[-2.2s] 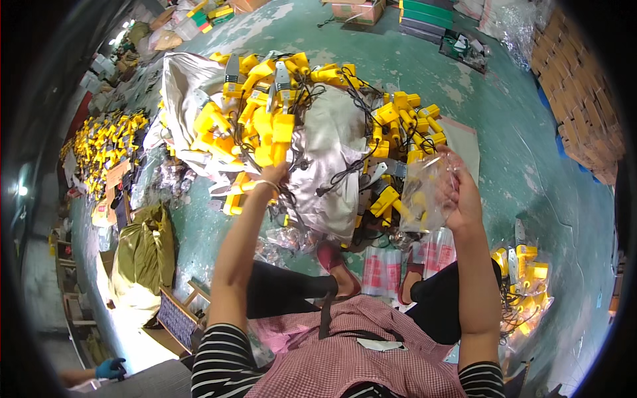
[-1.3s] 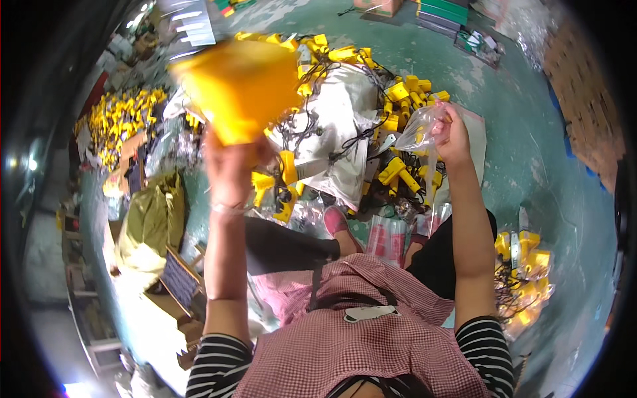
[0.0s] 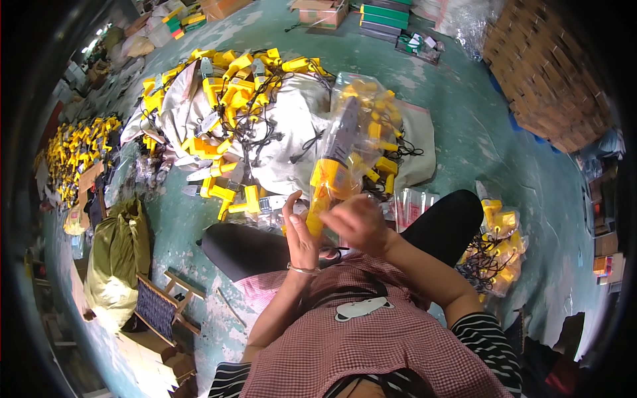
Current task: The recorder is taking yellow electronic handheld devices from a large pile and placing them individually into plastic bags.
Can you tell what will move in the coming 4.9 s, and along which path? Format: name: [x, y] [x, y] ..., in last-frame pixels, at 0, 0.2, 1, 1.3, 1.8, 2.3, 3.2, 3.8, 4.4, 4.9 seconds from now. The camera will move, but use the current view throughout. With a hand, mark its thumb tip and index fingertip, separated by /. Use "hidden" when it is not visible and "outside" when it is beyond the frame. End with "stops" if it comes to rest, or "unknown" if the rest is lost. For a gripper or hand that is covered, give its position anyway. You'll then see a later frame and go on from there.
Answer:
yellow handheld device with metal blade: [330, 171] [326, 172] [341, 190] [393, 209] [451, 169] [415, 173] [515, 220] hidden hidden hidden
clear plastic bag: [348, 134] [335, 123] [361, 175] [400, 197] [449, 184] [423, 186] [526, 203] hidden hidden hidden
yellow handheld device with metal blade: hidden hidden hidden hidden [318, 209] [300, 217] [315, 223] [354, 232] [304, 199] [349, 241]
left hand: [294, 213]/[301, 196] [271, 212]/[295, 194] [249, 215]/[293, 201] [329, 221]/[338, 224] [330, 213]/[324, 207] [338, 218]/[334, 215] [317, 246]/[317, 244] [348, 224]/[351, 212] [309, 214]/[322, 215] [339, 276]/[353, 277]
right hand: [334, 222]/[327, 215] [370, 167]/[370, 161] [374, 232]/[359, 218] [430, 159]/[412, 155] [528, 150]/[504, 140] [495, 150]/[473, 141] [527, 184]/[548, 183] [331, 231]/[328, 211] [343, 268]/[322, 253] [380, 140]/[358, 150]

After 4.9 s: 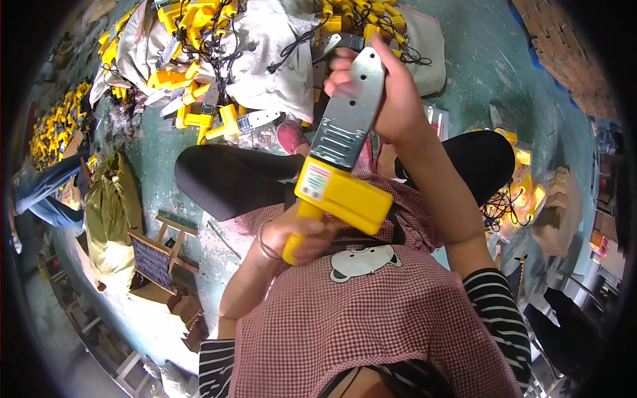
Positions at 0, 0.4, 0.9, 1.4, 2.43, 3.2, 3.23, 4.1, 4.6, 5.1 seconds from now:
yellow handheld device with metal blade: [333, 179] [257, 67] [242, 35] [225, 37] [250, 32] [239, 38] [237, 40] [268, 60] [272, 63] [325, 102]
clear plastic bag: hidden hidden [422, 124] [399, 118] [367, 163] [384, 100] [386, 97] [341, 81] [352, 79] [361, 34]
left hand: [321, 225]/[340, 223] [249, 104]/[248, 101] [237, 66]/[243, 63] [232, 62]/[228, 65] [244, 60]/[249, 59] [244, 66]/[241, 70] [244, 67]/[241, 71] [311, 86]/[290, 79] [285, 92]/[285, 90] [315, 150]/[301, 124]
right hand: [378, 38]/[345, 50] [393, 49]/[387, 53] [402, 130]/[409, 125] [403, 129]/[401, 125] [368, 139]/[369, 138] [381, 77]/[384, 79] [382, 75]/[383, 78] [342, 84]/[342, 77] [385, 45]/[396, 45] [372, 39]/[372, 32]

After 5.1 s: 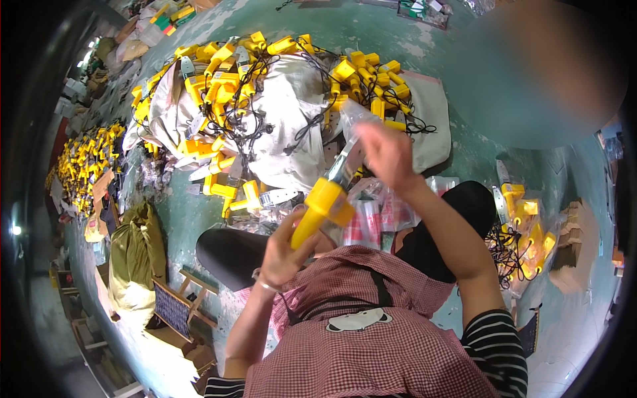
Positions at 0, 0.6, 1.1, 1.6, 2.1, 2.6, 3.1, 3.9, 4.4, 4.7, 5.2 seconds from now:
yellow handheld device with metal blade: [326, 195] [326, 135] [289, 119] [384, 160] [418, 173] [553, 203] [537, 244] hidden hidden hidden hidden
clear plastic bag: [354, 129] [342, 110] [301, 128] [385, 165] [421, 183] [552, 206] [539, 240] hidden hidden hidden hidden
clear plastic bag: hidden hidden hidden hidden hidden [373, 210] [353, 194] [338, 176] [368, 176] [356, 201] [351, 192]
left hand: [317, 238]/[307, 214] [296, 177]/[299, 164] [242, 174]/[265, 152] [300, 197]/[301, 186] [358, 212]/[363, 204] [433, 246]/[461, 221] [330, 208]/[326, 191] [310, 187]/[312, 181] [335, 204]/[324, 201] [343, 204]/[341, 196] [346, 190]/[346, 181]
right hand: [363, 133]/[362, 127] [332, 210]/[329, 206] [328, 245]/[335, 240] [426, 90]/[400, 92] [496, 130]/[455, 109] [527, 225]/[539, 211] [529, 249]/[541, 253] [402, 202]/[381, 192] [374, 143]/[374, 148] [351, 179]/[358, 178] [348, 199]/[345, 186]

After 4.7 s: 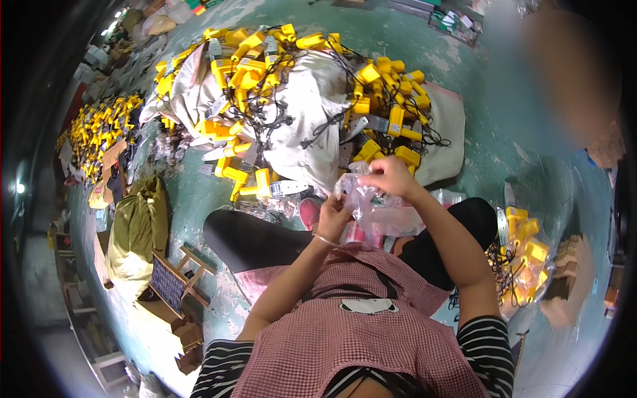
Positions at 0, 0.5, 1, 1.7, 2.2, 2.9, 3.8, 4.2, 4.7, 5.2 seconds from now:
clear plastic bag: [366, 202] [364, 192] [422, 146] [381, 143] [408, 155] [395, 140] [387, 151] [385, 171] [382, 161] [391, 154]
large white cloth: [309, 119] [309, 119] [314, 107] [285, 122] [324, 115] [213, 140] [241, 237] [279, 231] [231, 191] [173, 213]
left hand: [353, 203]/[352, 195] [359, 189]/[360, 182] [325, 115]/[309, 115] [205, 73]/[211, 75] [332, 130]/[311, 118] [130, 167]/[136, 162] [199, 294]/[201, 291] [284, 209]/[254, 197] [189, 178]/[199, 168] [98, 240]/[94, 218]
right hand: [364, 180]/[371, 180] [359, 199]/[358, 186] [455, 130]/[450, 128] [405, 105]/[402, 103] [436, 125]/[435, 127] [415, 100]/[414, 102] [407, 118]/[406, 120] [413, 132]/[412, 136] [409, 127]/[411, 129] [408, 115]/[406, 116]

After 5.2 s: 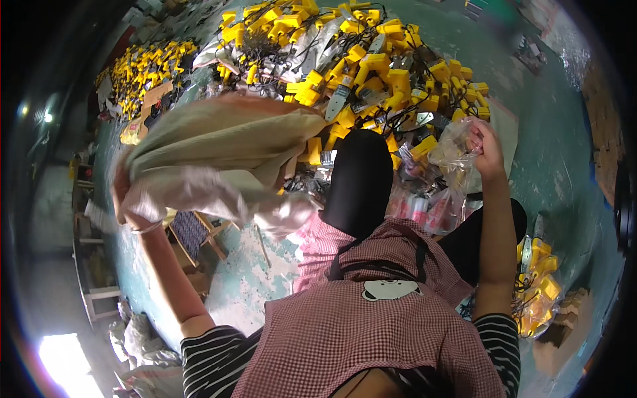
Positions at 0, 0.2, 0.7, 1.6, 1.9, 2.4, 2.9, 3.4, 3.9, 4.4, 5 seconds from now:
clear plastic bag: [456, 151] [454, 150] [457, 145] [502, 205] [504, 184] [488, 136] [483, 154] [442, 159] [412, 138] [433, 157] [469, 233]
large white cloth: [219, 159] [176, 206] [191, 259] hidden hidden hidden hidden hidden hidden hidden hidden
yellow handheld device with metal blade: hidden hidden hidden [292, 189] [289, 196] [271, 118] [422, 179] [426, 172] [394, 152] [406, 160] [471, 220]
left hand: [129, 173]/[129, 150] [88, 241]/[96, 223] [112, 307]/[108, 298] [277, 213]/[268, 196] [268, 204]/[267, 196] [258, 169]/[262, 169] [396, 209]/[394, 203] [369, 197]/[383, 185] [327, 181]/[360, 170] [309, 184]/[357, 180] [321, 170]/[322, 171]
right hand: [475, 119]/[472, 120] [467, 114]/[466, 115] [472, 115]/[475, 122] [535, 189]/[533, 190] [542, 170]/[538, 172] [515, 118]/[517, 119] [490, 147]/[491, 135] [412, 213]/[409, 199] [408, 216]/[412, 215] [408, 264]/[400, 257] [586, 221]/[567, 218]

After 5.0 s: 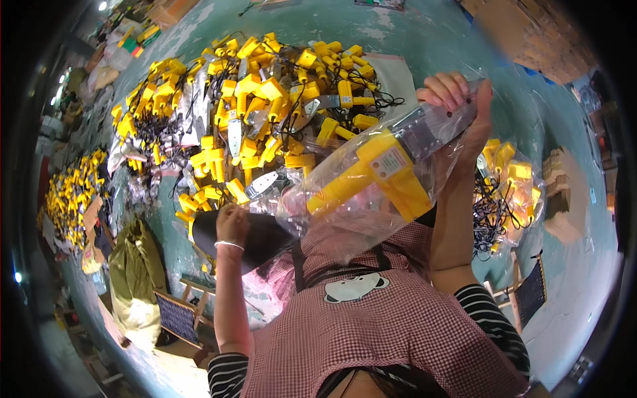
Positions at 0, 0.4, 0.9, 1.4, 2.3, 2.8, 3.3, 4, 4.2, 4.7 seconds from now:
clear plastic bag: [383, 174] [411, 181] [530, 175] hidden hidden hidden hidden hidden hidden hidden
yellow handheld device with metal blade: [388, 164] [405, 159] [530, 172] hidden hidden hidden hidden hidden hidden hidden
clear plastic bag: hidden hidden hidden hidden [329, 165] [320, 165] [282, 172] [273, 167] [307, 171] [347, 123]
left hand: [243, 202]/[244, 202] [336, 188]/[353, 195] [414, 219]/[434, 188] [329, 204]/[327, 188] [338, 210]/[343, 210] [318, 185]/[313, 181] [253, 197]/[261, 194] [242, 191]/[242, 182] [261, 191]/[258, 188] [288, 150]/[286, 147]
right hand: [492, 85]/[469, 96] [492, 119]/[456, 104] [531, 193]/[534, 193] [525, 166]/[530, 165] [338, 163]/[343, 155] [323, 177]/[319, 173] [355, 143]/[351, 143] [327, 171]/[318, 172] [329, 166]/[326, 164] [368, 101]/[363, 95]

